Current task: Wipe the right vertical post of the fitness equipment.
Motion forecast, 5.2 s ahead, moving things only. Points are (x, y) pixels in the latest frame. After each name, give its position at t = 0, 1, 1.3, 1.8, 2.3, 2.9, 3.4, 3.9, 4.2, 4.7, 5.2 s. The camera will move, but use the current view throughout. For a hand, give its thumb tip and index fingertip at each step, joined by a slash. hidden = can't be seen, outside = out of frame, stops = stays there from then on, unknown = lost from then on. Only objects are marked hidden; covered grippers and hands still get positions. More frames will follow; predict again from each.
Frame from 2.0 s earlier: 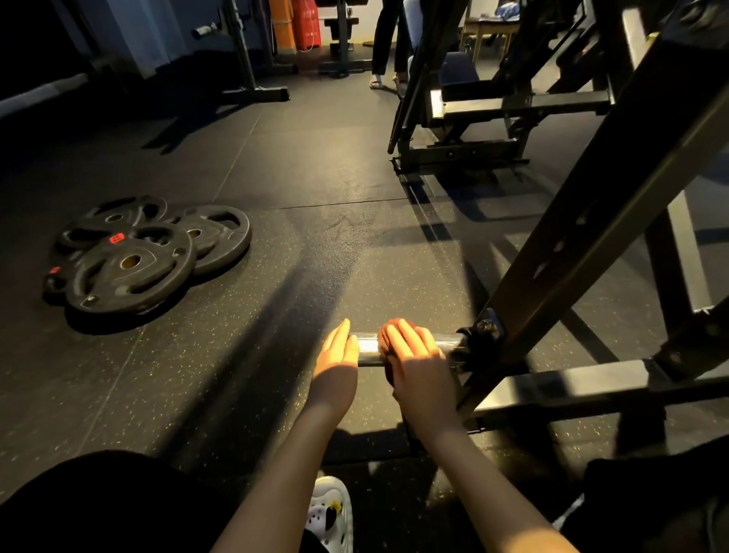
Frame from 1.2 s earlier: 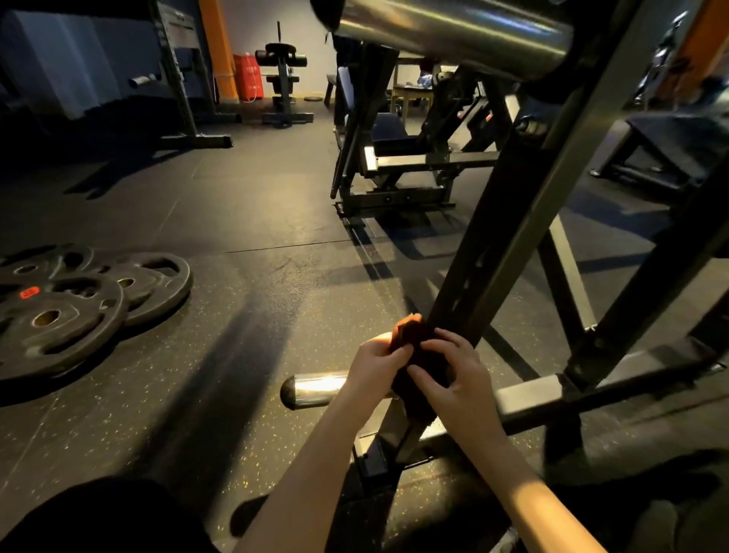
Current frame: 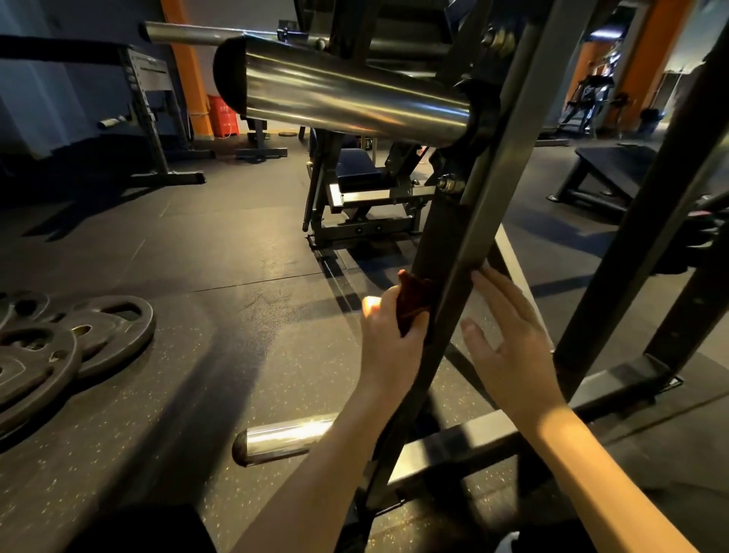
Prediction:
dark red-brown cleaning cloth: (412, 299) (407, 314) (410, 302) (402, 325) (394, 348) (415, 340) (413, 340) (415, 325) (401, 349) (392, 359) (399, 323)
left hand: (426, 307)/(424, 288) (408, 317)/(421, 303) (415, 311)/(410, 289) (402, 326)/(406, 313) (397, 357)/(391, 341) (429, 360)/(409, 327) (424, 351)/(404, 320) (425, 336)/(411, 307) (412, 358)/(396, 333) (406, 370)/(392, 356) (401, 335)/(395, 314)
right hand: (462, 320)/(470, 269) (461, 333)/(461, 284) (461, 332)/(462, 282) (460, 339)/(457, 286) (459, 340)/(458, 286) (457, 342)/(453, 287) (454, 341)/(455, 287) (455, 340)/(458, 284) (454, 340)/(459, 283) (451, 339)/(461, 283) (456, 335)/(455, 289)

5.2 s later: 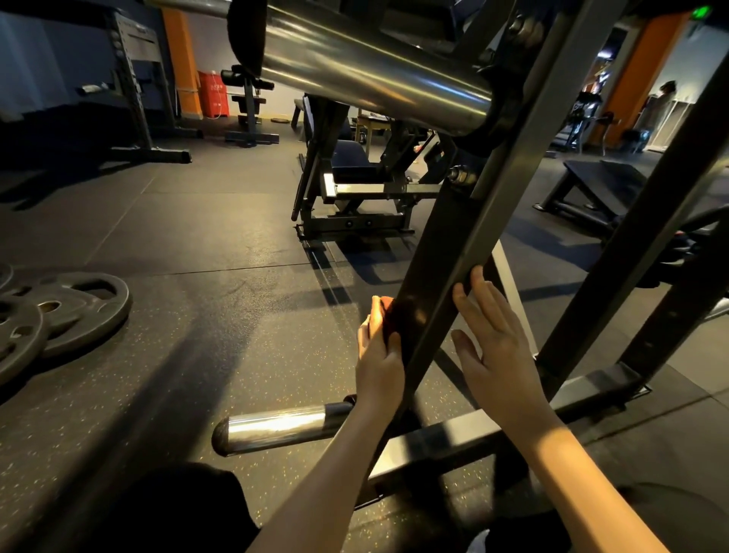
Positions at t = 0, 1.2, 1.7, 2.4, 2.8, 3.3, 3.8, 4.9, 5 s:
dark red-brown cleaning cloth: (394, 317) (433, 254) (453, 220) (399, 324) (400, 341) (399, 332) (420, 282) outside outside
left hand: (396, 329)/(390, 307) (439, 266)/(435, 234) (456, 235)/(451, 200) (402, 327)/(396, 307) (406, 353)/(402, 324) (405, 341)/(402, 313) (429, 290)/(425, 259) outside (581, 11)/outside
right hand: (454, 331)/(457, 285) (465, 311)/(467, 261) (465, 325)/(463, 273) (464, 332)/(469, 270) (457, 330)/(467, 270) (459, 327)/(469, 269) (461, 326)/(461, 272) (570, 89)/(583, 10) (568, 100)/(580, 24)

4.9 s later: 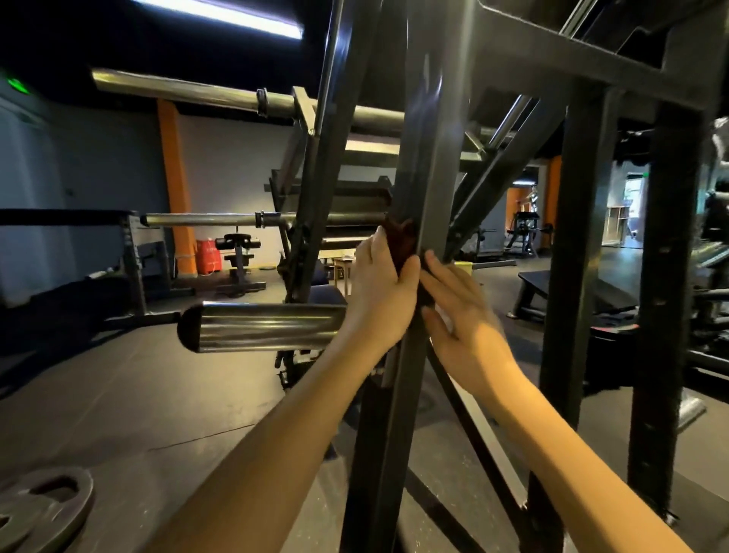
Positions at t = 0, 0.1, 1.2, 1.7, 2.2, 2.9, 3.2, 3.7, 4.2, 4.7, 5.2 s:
dark red-brown cleaning cloth: (400, 242) (398, 247) (393, 222) (406, 139) (418, 164) (411, 178) (412, 209) (397, 194) (402, 186) (400, 192) (350, 279)
left hand: (413, 259)/(394, 228) (416, 270)/(392, 223) (400, 238)/(402, 207) (409, 157)/(409, 119) (409, 190)/(415, 141) (403, 193)/(405, 160) (407, 233)/(410, 202) (402, 208)/(398, 184) (406, 199)/(402, 173) (406, 206)/(399, 183) (354, 285)/(356, 266)
right hand: (426, 310)/(417, 267) (428, 317)/(419, 274) (420, 267)/(430, 221) (422, 264)/(430, 213) (422, 268)/(424, 212) (425, 267)/(426, 215) (427, 271)/(428, 217) (426, 268)/(427, 211) (419, 270)/(424, 216) (420, 269)/(416, 218) (345, 294)/(328, 254)

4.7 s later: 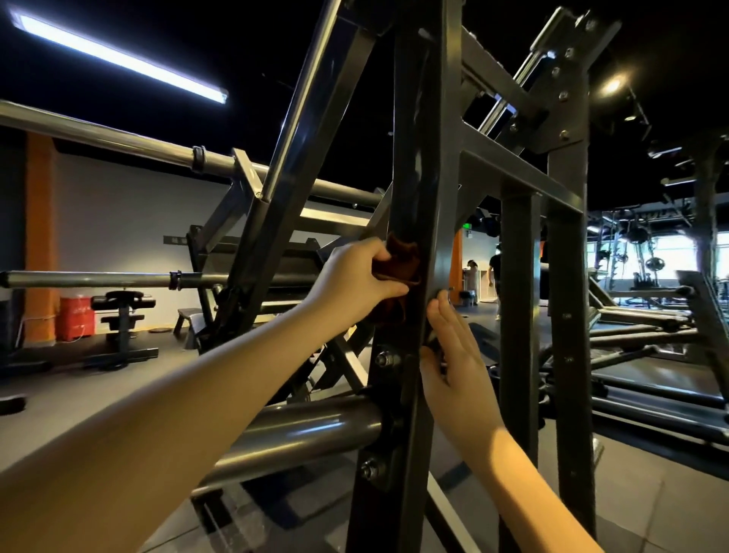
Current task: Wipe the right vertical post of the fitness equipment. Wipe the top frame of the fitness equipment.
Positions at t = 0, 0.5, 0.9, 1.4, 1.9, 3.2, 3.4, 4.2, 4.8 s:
dark red-brown cleaning cloth: (396, 269) (355, 366) (337, 382) (302, 387) (291, 387) (325, 311) (368, 193) (429, 204) (410, 184)
left hand: (404, 283)/(395, 260) (360, 372)/(354, 348) (304, 435)/(283, 373) (219, 416)/(239, 395) (224, 422)/(234, 396) (245, 368)/(250, 392) (302, 227)/(315, 249) (386, 149)/(408, 162) (377, 137)/(407, 163)
right hand: (422, 349)/(426, 299) (354, 384)/(334, 338) (336, 389)/(349, 353) (298, 395)/(305, 355) (294, 398)/(281, 368) (329, 319)/(324, 294) (375, 201)/(374, 174) (426, 227)/(425, 198) (421, 190)/(421, 164)

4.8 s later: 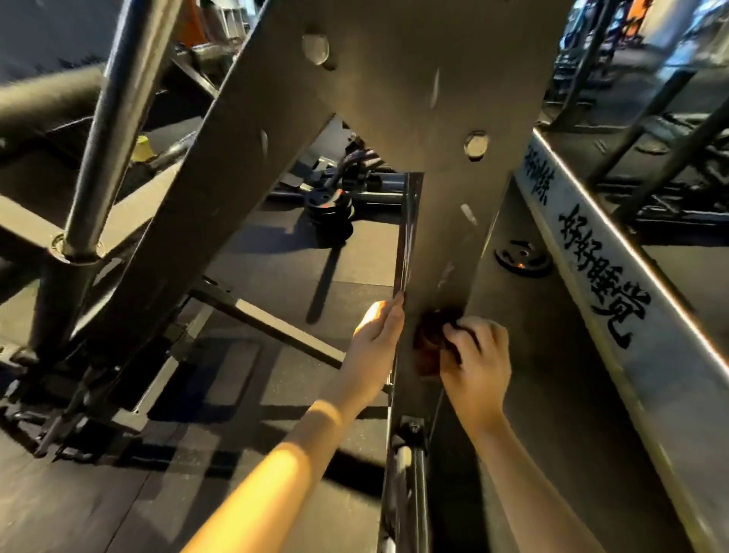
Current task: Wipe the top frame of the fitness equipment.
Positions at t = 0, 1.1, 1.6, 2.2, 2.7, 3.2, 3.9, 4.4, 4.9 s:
dark red-brown cleaning cloth: (435, 340) (426, 331) (436, 317) (429, 346) (441, 301) (445, 279) (433, 312) (461, 223) (456, 231)
left hand: (402, 306)/(412, 297) (395, 304)/(412, 316) (392, 297)/(412, 323) (393, 297)/(411, 323) (393, 292)/(417, 316) (395, 300)/(414, 317) (403, 297)/(417, 323) (404, 168)/(403, 97) (406, 165)/(404, 92)
right hand: (445, 344)/(447, 328) (426, 342)/(444, 314) (440, 314)/(447, 306) (424, 349)/(428, 337) (446, 300)/(449, 291) (450, 269)/(452, 254) (436, 301)/(436, 291) (472, 213)/(476, 195) (469, 212)/(475, 194)

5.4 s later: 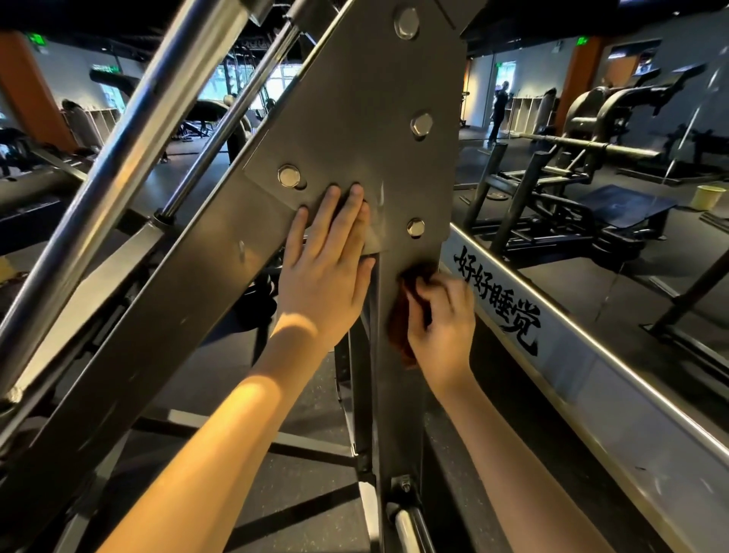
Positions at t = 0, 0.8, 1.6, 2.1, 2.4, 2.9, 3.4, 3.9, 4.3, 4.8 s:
dark red-brown cleaning cloth: (409, 310) (404, 294) (403, 254) (389, 168) (369, 195) (385, 138) (370, 178) (354, 213) (350, 200) (289, 131)
left hand: (366, 249)/(356, 196) (365, 252)/(357, 198) (356, 238)/(354, 192) (331, 218)/(332, 162) (329, 220)/(331, 160) (330, 216)/(328, 163) (330, 218)/(328, 163) (322, 222)/(321, 168) (313, 231)/(313, 182) (165, 191)/(110, 113)
right hand: (415, 298)/(419, 286) (420, 269)/(425, 259) (415, 208)/(421, 190) (394, 152)/(397, 126) (379, 214)/(374, 180) (392, 156)/(402, 109) (371, 206)/(385, 163) (357, 245)/(359, 201) (358, 226)/(355, 188) (295, 137)/(285, 81)

